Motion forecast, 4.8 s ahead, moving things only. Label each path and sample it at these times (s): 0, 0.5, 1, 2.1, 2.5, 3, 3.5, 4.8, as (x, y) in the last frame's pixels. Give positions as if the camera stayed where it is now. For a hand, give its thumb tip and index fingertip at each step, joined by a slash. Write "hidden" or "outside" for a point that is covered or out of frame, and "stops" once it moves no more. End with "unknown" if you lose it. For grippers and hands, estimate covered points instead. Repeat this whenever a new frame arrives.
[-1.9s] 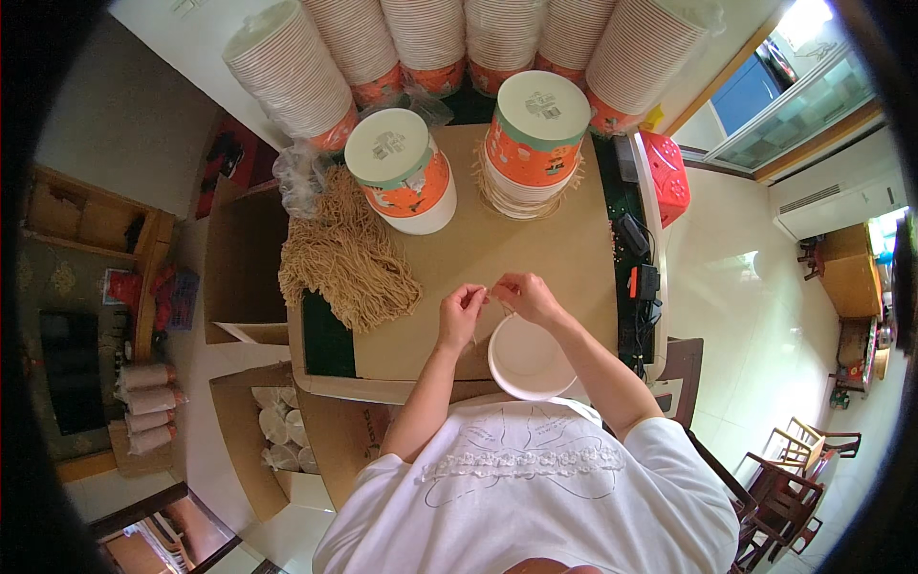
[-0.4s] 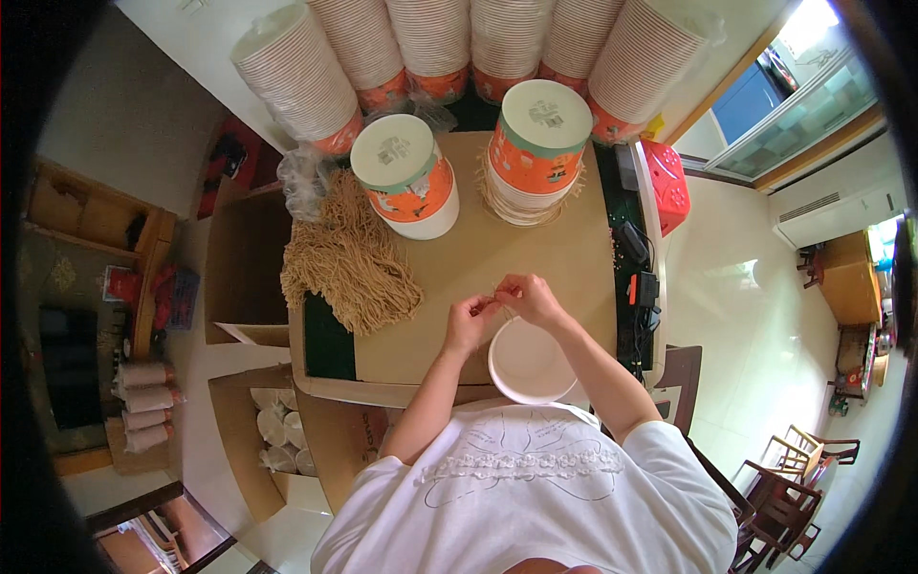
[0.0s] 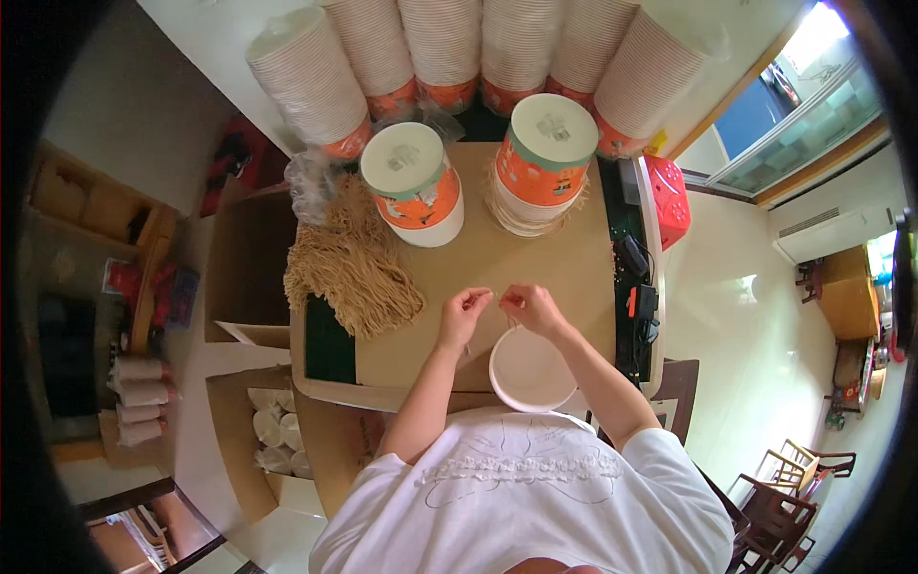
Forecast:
piece of tan twine: (498, 298) (505, 292) (495, 299) (510, 316) (512, 311) (511, 312) stops
left hand: (484, 294)/(486, 296) (496, 283)/(496, 283) (478, 281)/(480, 283) (512, 313)/(509, 315) stops
right hand: (505, 304)/(506, 302) (504, 301)/(504, 298) (521, 323)/(521, 324) (516, 313)/(522, 319) (514, 313)/(520, 318) (515, 311)/(516, 321) (521, 318)/(523, 322) (519, 323)/(520, 327)

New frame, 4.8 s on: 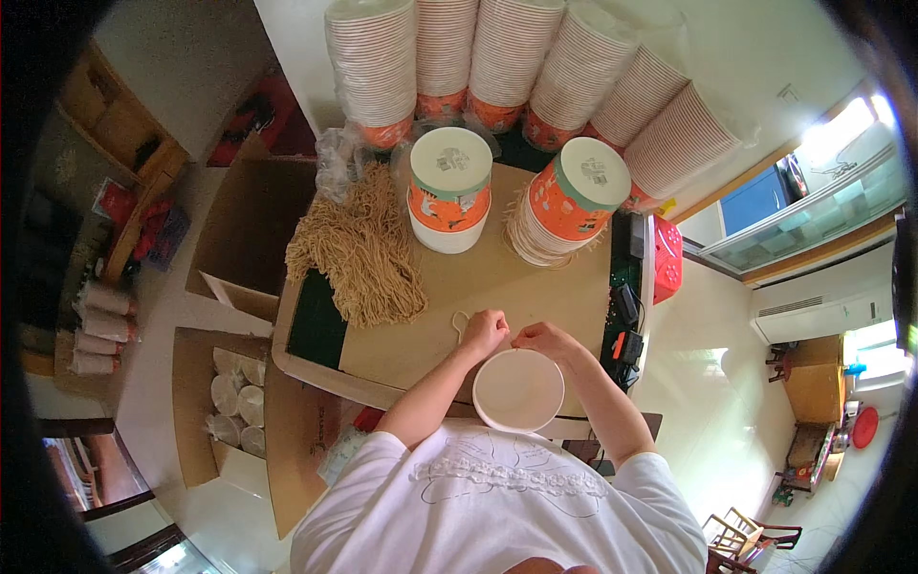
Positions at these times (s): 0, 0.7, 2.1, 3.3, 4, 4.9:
white paper bucket: (518, 390) (505, 355) (516, 350) stops
left hand: (504, 329)/(502, 329) (479, 356)/(458, 327) (488, 351)/(491, 331) (494, 342)/(490, 349) (495, 339)/(492, 349) (502, 358)/(508, 352)
right hand: (514, 343)/(515, 348) (553, 341)/(548, 345) (514, 341)/(510, 348) (506, 348)/(504, 350) (507, 344)/(502, 345) (517, 354)/(514, 357)

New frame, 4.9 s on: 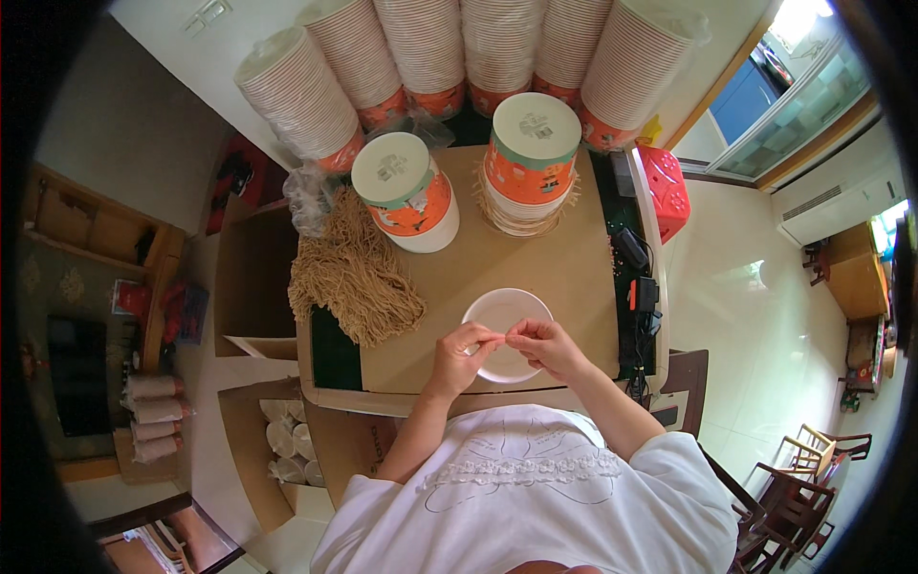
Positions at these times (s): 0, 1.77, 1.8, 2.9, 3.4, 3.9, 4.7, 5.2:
piece of tan twine: (505, 337) (501, 332) (501, 331) (492, 340) (502, 328) (500, 332) (467, 322) (468, 321)
left hand: (498, 345)/(501, 338) (491, 337)/(494, 333) (491, 337)/(494, 333) (485, 333)/(487, 343) (494, 337)/(496, 326) (493, 338)/(493, 332) (455, 322)/(458, 318) (456, 325)/(460, 315)
right hand: (511, 337)/(510, 341) (508, 334)/(506, 336) (508, 334)/(506, 336) (501, 343)/(500, 341) (504, 329)/(506, 332) (505, 332)/(505, 335) (479, 330)/(483, 326) (474, 328)/(478, 325)

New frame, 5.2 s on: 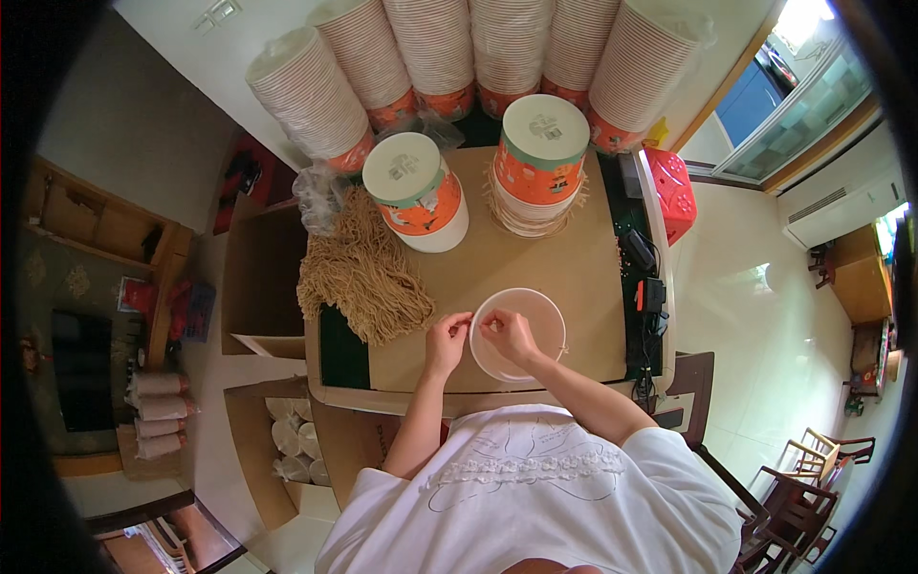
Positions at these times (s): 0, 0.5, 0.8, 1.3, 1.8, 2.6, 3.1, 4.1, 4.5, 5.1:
white paper bucket: (518, 334) (518, 335) (520, 336) (521, 336) (520, 336) (524, 339) (524, 339) (529, 357) (525, 374) (525, 374)
piece of tan twine: (476, 320) (477, 319) (478, 321) (479, 322) (479, 322) (481, 326) (482, 327) (490, 324) (518, 324) (500, 352)
left hand: (465, 324)/(469, 315) (465, 324)/(471, 315) (466, 325)/(473, 317) (467, 325)/(473, 318) (467, 326)/(472, 318) (474, 329)/(475, 327) (475, 331)/(479, 324) (487, 321)/(493, 324) (498, 323)/(501, 325) (504, 327)/(508, 329)
right hand: (483, 328)/(487, 324) (483, 326)/(487, 322) (483, 327)/(487, 322) (487, 329)/(490, 325) (486, 327)/(489, 323) (487, 329)/(488, 323) (488, 330)/(488, 325) (493, 326)/(495, 316) (528, 334)/(530, 326) (480, 395)/(480, 384)

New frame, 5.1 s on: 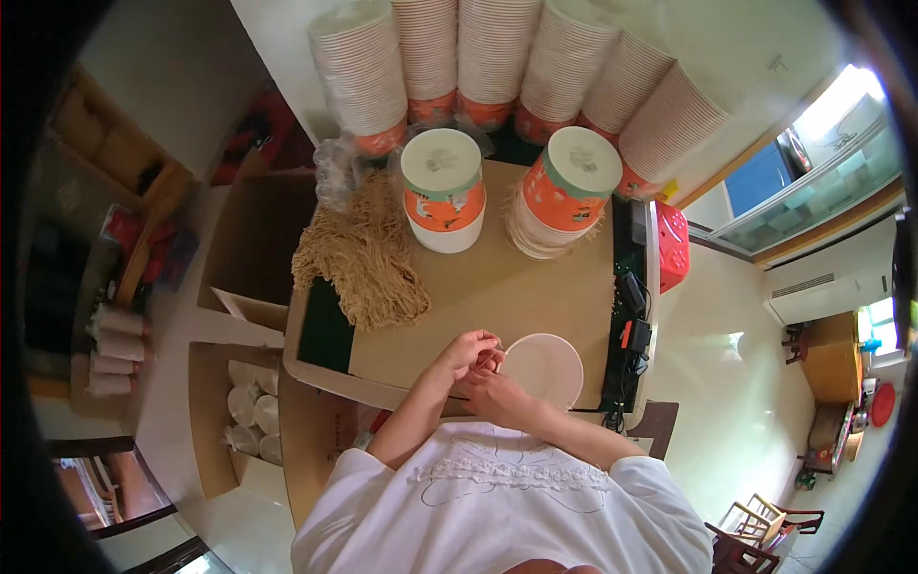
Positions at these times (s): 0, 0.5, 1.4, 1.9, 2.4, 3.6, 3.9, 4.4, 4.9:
piece of tan twine: (488, 362) (492, 326) (488, 361) (499, 325) (505, 322) (509, 327) stops
left hand: (494, 339)/(497, 341) (489, 317)/(489, 323) (496, 338)/(499, 341) (497, 318)/(500, 319) (511, 330)/(513, 328) (507, 331)/(505, 332) stops
right hand: (464, 399)/(465, 389) (501, 328)/(502, 326) (475, 403)/(476, 398) (503, 330)/(506, 326) (511, 319)/(512, 322) (509, 320)/(517, 330) (512, 320)/(514, 326) stops

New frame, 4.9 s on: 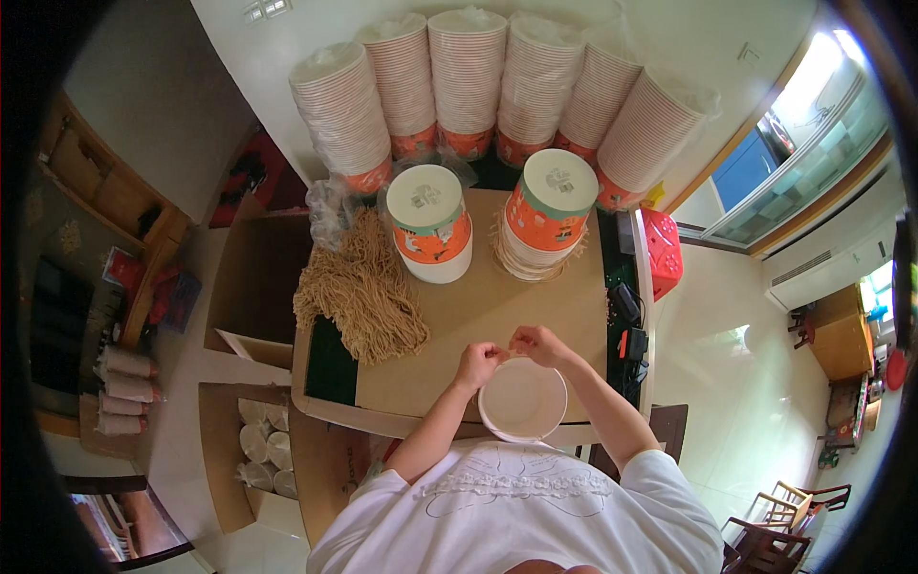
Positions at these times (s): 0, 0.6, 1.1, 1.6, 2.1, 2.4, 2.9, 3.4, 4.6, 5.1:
piece of tan twine: (511, 350) (509, 353) (496, 356) (493, 359) (492, 358) (491, 357) (488, 357) (491, 357) (486, 354) (483, 355)
left hand: (505, 355)/(503, 357) (505, 356)/(503, 357) (489, 359)/(486, 360) (477, 359)/(485, 360) (493, 362)/(493, 362) (487, 355)/(492, 358) (483, 351)/(486, 359) (482, 355)/(486, 356) (479, 347)/(484, 348) (478, 346)/(480, 348)
right hand: (514, 345)/(515, 349) (511, 345)/(514, 347) (503, 349)/(504, 349) (501, 351)/(503, 349) (499, 354)/(501, 352) (498, 355)/(500, 353) (494, 359)/(498, 358) (498, 362)/(495, 356) (488, 357)/(497, 348) (492, 357)/(495, 353)

